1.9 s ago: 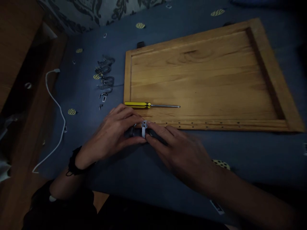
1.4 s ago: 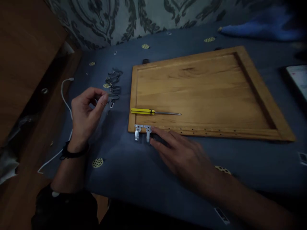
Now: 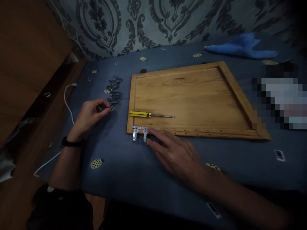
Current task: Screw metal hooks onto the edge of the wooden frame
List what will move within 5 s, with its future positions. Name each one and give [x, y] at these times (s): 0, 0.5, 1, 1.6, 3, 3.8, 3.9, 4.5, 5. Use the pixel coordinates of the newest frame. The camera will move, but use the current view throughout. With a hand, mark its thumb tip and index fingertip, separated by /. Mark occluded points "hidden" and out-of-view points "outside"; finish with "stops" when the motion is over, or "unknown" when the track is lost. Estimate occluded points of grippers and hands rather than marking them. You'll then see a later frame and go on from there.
small metal screw: [111, 107] [123, 113] [128, 120] [148, 124] [148, 130] [147, 128] [146, 128] hidden hidden
left hand: [112, 109]/[110, 110] [122, 114]/[125, 113] [131, 121]/[130, 119] [150, 124]/[150, 124] [148, 128]/[148, 129] [145, 141]/[149, 118] [148, 145]/[151, 119] [148, 145]/[151, 119] [148, 144]/[147, 120]

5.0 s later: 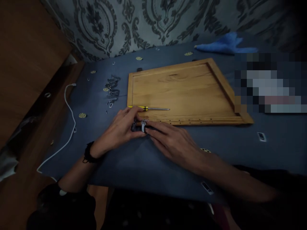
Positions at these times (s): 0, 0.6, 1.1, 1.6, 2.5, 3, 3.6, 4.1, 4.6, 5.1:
yellow-handled screwdriver: [146, 109] [146, 109] [149, 106] [148, 107] [148, 107] [148, 107] [149, 105] [144, 100] [130, 106] [132, 106]
left hand: [146, 135]/[145, 112] [144, 134]/[143, 116] [145, 134]/[142, 120] [145, 134]/[143, 118] [146, 134]/[143, 118] [146, 134]/[145, 118] [135, 106]/[138, 103] [135, 100]/[131, 100] [122, 86]/[119, 91] [124, 87]/[121, 92]
right hand: [153, 134]/[145, 131] [154, 109]/[147, 100] [150, 108]/[145, 104] [151, 135]/[141, 127] stops

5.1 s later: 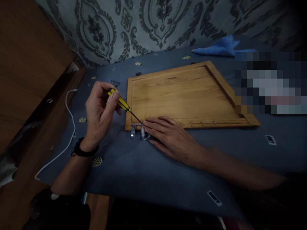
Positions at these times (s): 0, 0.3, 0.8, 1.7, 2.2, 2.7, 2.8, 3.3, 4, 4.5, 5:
yellow-handled screwdriver: [129, 110] [130, 110] [133, 109] [141, 107] [145, 109] [145, 106] [145, 105] [145, 102] [141, 101] [142, 105] [142, 107]
left hand: [120, 91]/[117, 95] [127, 96]/[119, 95] [138, 108]/[130, 88] [148, 108]/[153, 83] [143, 108]/[143, 79] unknown

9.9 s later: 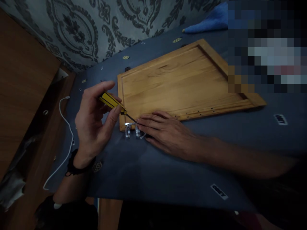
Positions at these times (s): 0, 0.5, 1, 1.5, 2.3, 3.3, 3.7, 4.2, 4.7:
yellow-handled screwdriver: [123, 111] [123, 110] [118, 108] [123, 111] stops
left hand: [122, 108]/[116, 81] [126, 108]/[116, 81] [122, 104]/[106, 80] [125, 107]/[114, 82] [129, 112]/[116, 83] [129, 111]/[113, 82] [130, 112]/[117, 84] [125, 109]/[113, 83] [124, 109]/[114, 86]

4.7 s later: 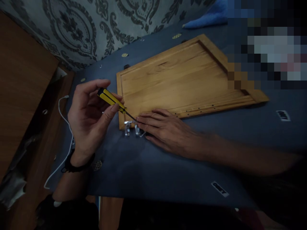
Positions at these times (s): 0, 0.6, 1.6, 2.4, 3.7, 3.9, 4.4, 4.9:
yellow-handled screwdriver: [122, 110] [122, 110] [124, 110] [122, 110] [123, 111] [115, 109] [122, 110] [123, 110]
left hand: [122, 107]/[111, 82] [121, 104]/[110, 82] [126, 110]/[112, 81] [124, 107]/[109, 84] [124, 107]/[111, 86] [115, 101]/[96, 79] [122, 105]/[112, 83] [124, 105]/[115, 83]

